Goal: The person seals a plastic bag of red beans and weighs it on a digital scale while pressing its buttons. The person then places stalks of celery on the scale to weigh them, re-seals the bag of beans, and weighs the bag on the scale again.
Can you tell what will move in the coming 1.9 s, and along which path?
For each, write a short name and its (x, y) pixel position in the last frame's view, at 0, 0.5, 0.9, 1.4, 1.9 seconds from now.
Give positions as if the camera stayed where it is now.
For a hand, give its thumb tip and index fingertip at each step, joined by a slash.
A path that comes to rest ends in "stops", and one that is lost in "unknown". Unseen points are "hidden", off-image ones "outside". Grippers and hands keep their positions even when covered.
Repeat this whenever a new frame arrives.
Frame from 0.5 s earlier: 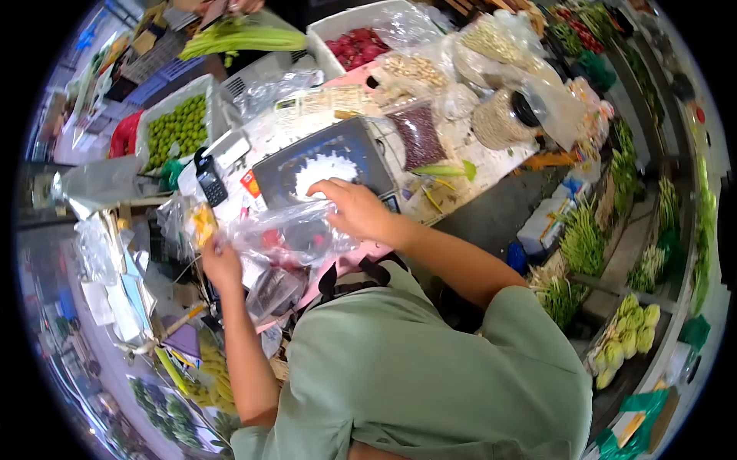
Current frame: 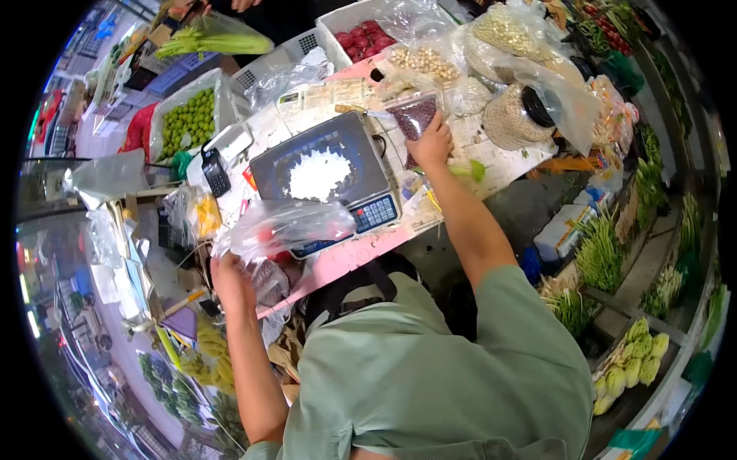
clear plastic bag: (288, 228) (294, 201) (306, 188) (297, 174) (288, 179)
packet of red beans: (417, 122) (375, 198) (329, 216) (289, 206) (257, 202)
left hand: (232, 254)/(227, 244) (245, 183)/(245, 188) (276, 199)/(284, 228) (253, 224)/(277, 231) (286, 218)/(307, 205)
right hand: (407, 140)/(441, 111) (390, 222)/(392, 148) (328, 202)/(346, 177) (307, 181)/(352, 148) (299, 237)/(294, 230)

